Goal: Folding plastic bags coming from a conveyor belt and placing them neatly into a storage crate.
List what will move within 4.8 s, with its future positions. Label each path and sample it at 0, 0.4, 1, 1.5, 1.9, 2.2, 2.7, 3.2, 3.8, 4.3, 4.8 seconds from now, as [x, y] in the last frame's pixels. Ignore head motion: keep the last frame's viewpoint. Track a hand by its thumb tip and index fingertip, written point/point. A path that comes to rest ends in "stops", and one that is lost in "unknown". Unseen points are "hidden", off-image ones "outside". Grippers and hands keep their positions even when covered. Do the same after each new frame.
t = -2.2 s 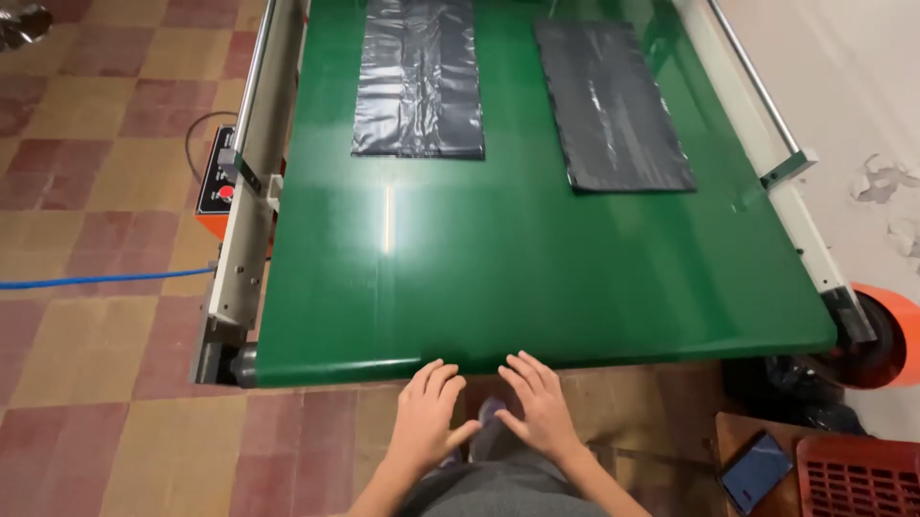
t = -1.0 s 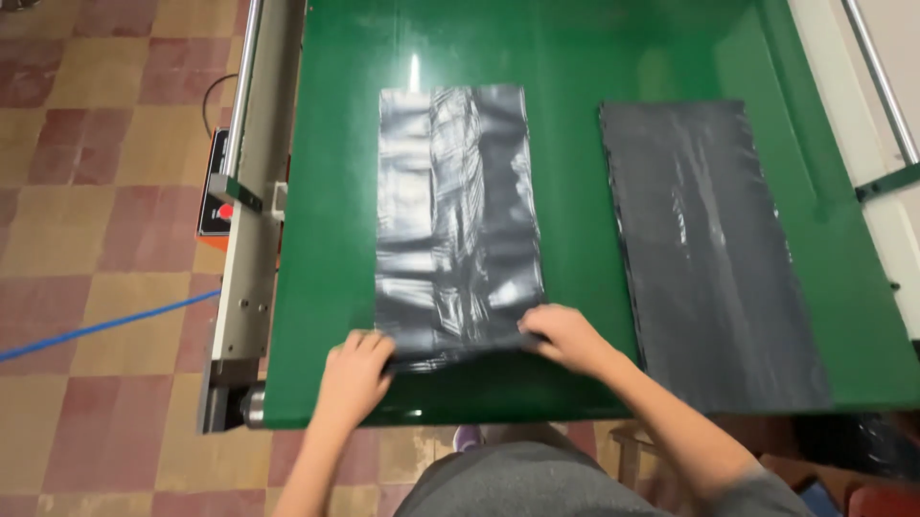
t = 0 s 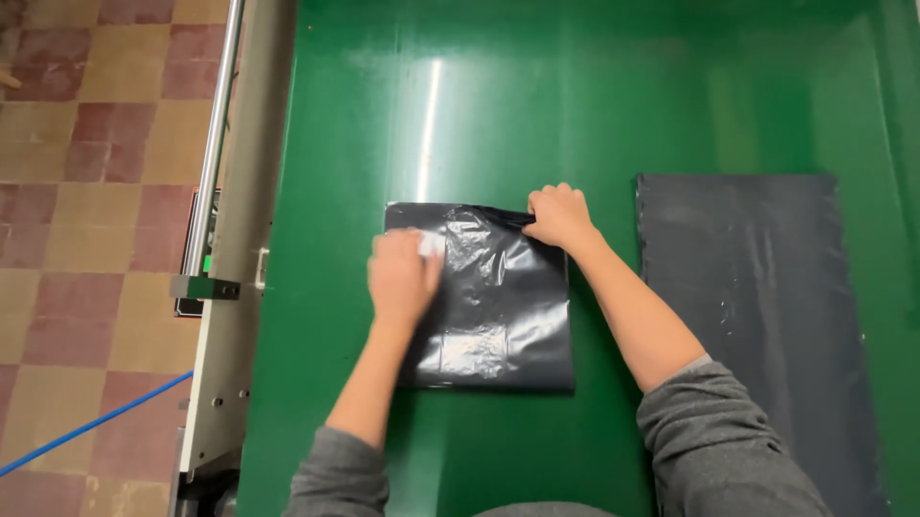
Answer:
glossy black plastic bag: [482, 297] [476, 303] [460, 318] [490, 345] [483, 354] [473, 345] stops
matte black plastic bag: [755, 330] [755, 330] [755, 330] [755, 330] [755, 330] [704, 312] [705, 324] [663, 303] [687, 324] [706, 335] [722, 372]
left hand: [439, 254]/[421, 234] [353, 254]/[417, 253] [416, 375]/[411, 370] [457, 337]/[444, 328] [511, 394]/[494, 359] outside/[676, 479] [661, 406]/[642, 401] [585, 230]/[565, 233] [540, 294]/[595, 285] [646, 390]/[614, 340] [721, 370]/[697, 388]
right hand: [525, 229]/[538, 211] [536, 331]/[530, 326] [460, 399]/[436, 365] [511, 368]/[502, 359] [593, 511]/[612, 463] [737, 515]/[743, 433] [852, 419]/[842, 395] [707, 218]/[713, 193] [781, 343]/[782, 335] [777, 369]/[776, 362] [706, 430]/[694, 419]

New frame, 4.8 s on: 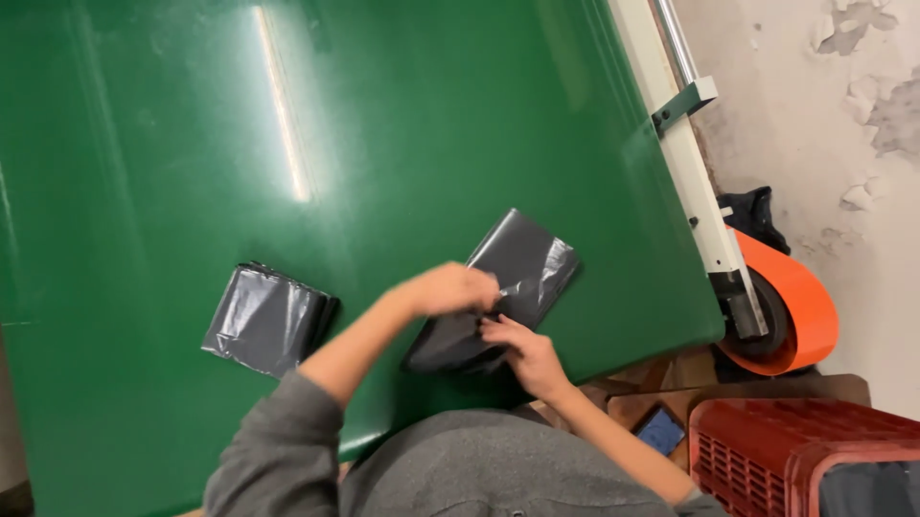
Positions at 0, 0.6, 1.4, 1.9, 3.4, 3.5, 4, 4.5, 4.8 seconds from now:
glossy black plastic bag: [267, 320] [267, 320] [343, 308] [358, 378] hidden hidden hidden hidden hidden
matte black plastic bag: [503, 287] [552, 277] [354, 279] [366, 376] outside outside hidden hidden hidden
left hand: [492, 286]/[484, 306] [512, 257]/[505, 250] [327, 264]/[295, 244] [351, 351]/[357, 328] outside outside [392, 483]/[371, 473] [246, 461]/[212, 433] [274, 423]/[236, 379]
right hand: [504, 341]/[493, 334] [562, 301]/[562, 302] [370, 289]/[386, 253] [381, 427]/[406, 376] outside outside [457, 501]/[463, 466] [297, 438]/[282, 401] [297, 413]/[283, 359]

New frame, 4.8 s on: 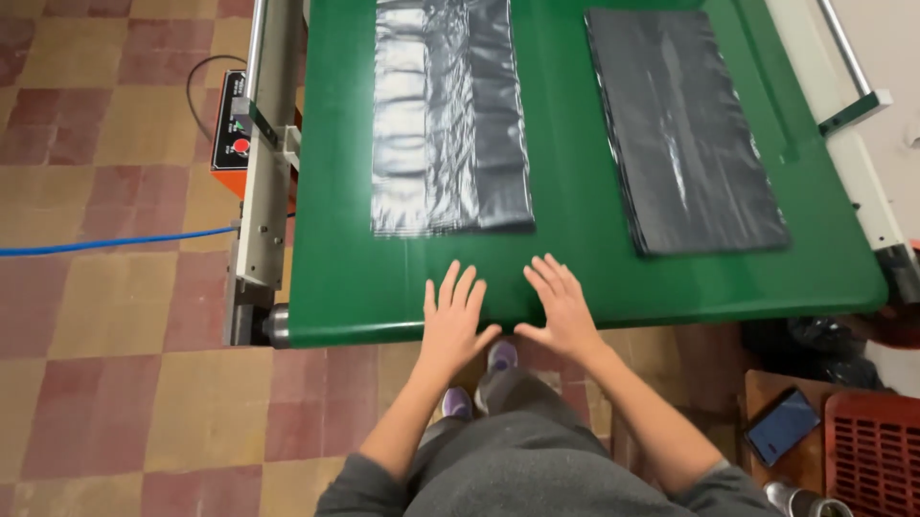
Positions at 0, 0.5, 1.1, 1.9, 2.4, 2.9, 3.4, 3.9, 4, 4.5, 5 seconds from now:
glossy black plastic bag: [448, 109] [517, 82] [557, 77] [511, 125] [512, 140] [518, 183] [515, 222] [491, 213] stops
matte black plastic bag: [681, 129] [681, 129] [681, 129] [681, 129] [681, 129] [681, 129] [681, 129] [718, 137] [722, 136] [736, 136] [673, 166]
left hand: [497, 332]/[480, 282] [503, 288]/[486, 245] [424, 208]/[423, 206] [477, 154]/[465, 136] [402, 138]/[438, 149] [473, 262]/[471, 258] [495, 196]/[475, 199] [634, 297]/[658, 249] [646, 297]/[665, 251] [678, 244]/[673, 238] [609, 125]/[600, 126]
right hand: [517, 328]/[528, 269] [516, 269]/[517, 242] [574, 223]/[573, 217] [522, 140]/[523, 133] [551, 201]/[550, 192] [498, 253]/[487, 229] [537, 236]/[529, 236] [659, 302]/[675, 252] [663, 286]/[674, 252] [810, 260]/[796, 245] [691, 119]/[694, 109]

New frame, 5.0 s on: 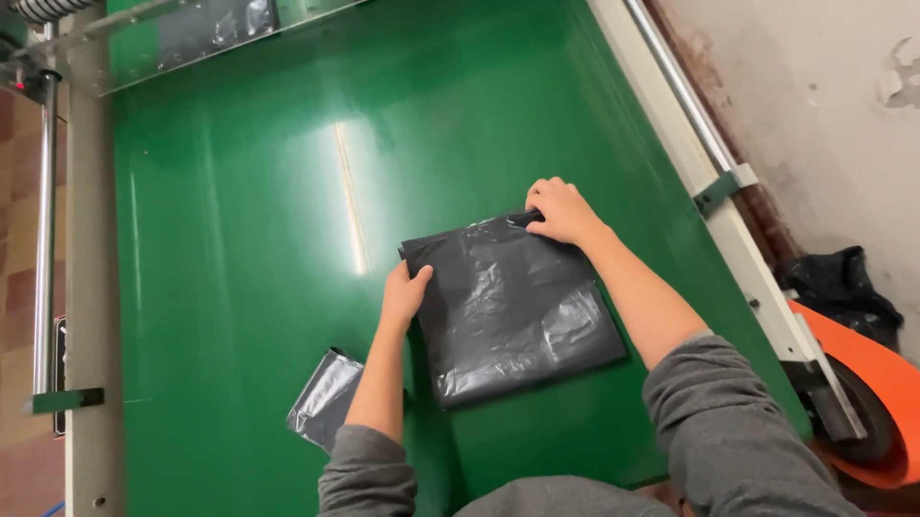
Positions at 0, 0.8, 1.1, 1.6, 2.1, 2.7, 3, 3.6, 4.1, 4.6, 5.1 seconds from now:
glossy black plastic bag: [328, 399] [328, 399] [328, 399] [328, 399] [328, 399] [407, 385] [402, 390] [468, 441] outside hidden hidden
matte black plastic bag: [509, 309] [510, 328] [515, 326] [532, 365] [560, 366] [386, 385] [379, 390] [498, 502] outside outside outside
left hand: [432, 266]/[430, 260] [391, 309]/[440, 307] [481, 394]/[472, 373] [521, 400]/[517, 402] [528, 347]/[504, 336] [345, 386]/[327, 377] [351, 383]/[328, 362] [489, 487]/[500, 471] outside outside outside
right hand: [530, 227]/[531, 211] [578, 344]/[568, 338] [567, 358]/[559, 339] [530, 433]/[517, 416] [589, 385]/[576, 374] [405, 407]/[418, 380] [384, 417]/[409, 376] outside outside outside outside

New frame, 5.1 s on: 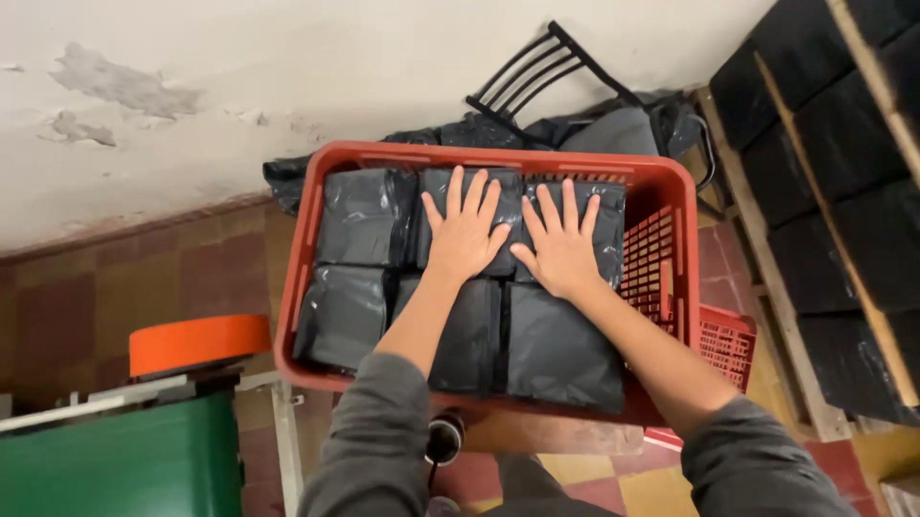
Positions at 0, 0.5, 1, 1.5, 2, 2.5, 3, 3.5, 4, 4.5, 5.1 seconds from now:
left hand: [507, 227]/[492, 180] outside/[376, 491] outside outside outside outside outside outside outside outside outside
right hand: [513, 246]/[527, 197] [404, 489]/[378, 432] outside outside outside outside outside outside outside outside outside

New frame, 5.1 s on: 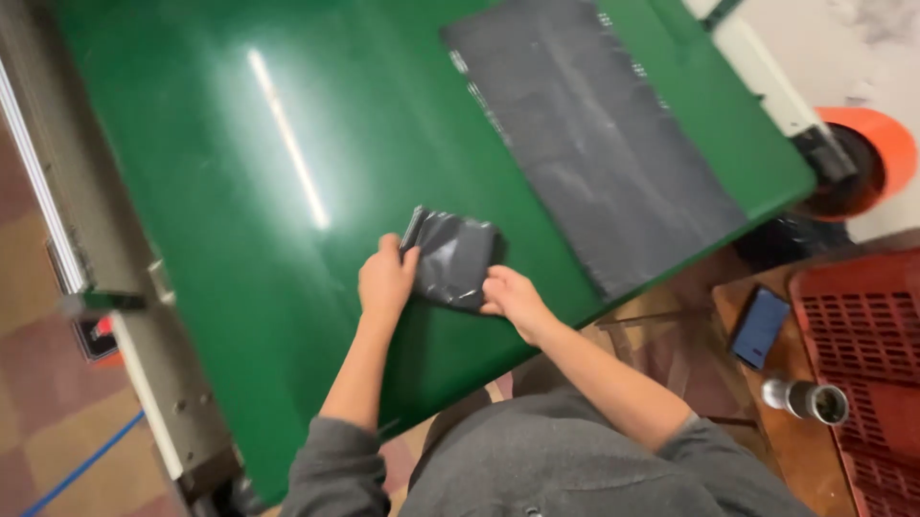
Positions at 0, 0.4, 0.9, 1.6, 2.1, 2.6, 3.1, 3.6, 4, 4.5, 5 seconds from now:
glossy black plastic bag: [451, 260] [454, 273] [454, 273] [454, 273] [454, 273] [454, 273] [454, 273] [454, 273] [454, 273] [486, 271] [535, 284]
matte black plastic bag: [592, 141] [592, 141] [581, 142] [573, 181] [600, 198] [614, 198] [647, 201] [677, 204] [572, 200] [486, 247] [515, 278]
left hand: [416, 249]/[396, 249] [593, 342]/[609, 291] [608, 282]/[600, 275] [497, 148]/[482, 147] [490, 204]/[523, 188] [605, 247]/[578, 217] [639, 190]/[632, 215] [649, 187]/[640, 181] [555, 220]/[537, 196] [467, 234]/[436, 222] [510, 258]/[501, 231]
right hand: [485, 285]/[476, 277] [622, 313]/[623, 251] [724, 236]/[704, 224] [582, 104]/[573, 78] [649, 146]/[644, 135] [678, 207]/[670, 197] [665, 252]/[654, 250] [700, 224]/[690, 221] [595, 214]/[591, 185] [506, 259]/[513, 234] [568, 277]/[607, 212]

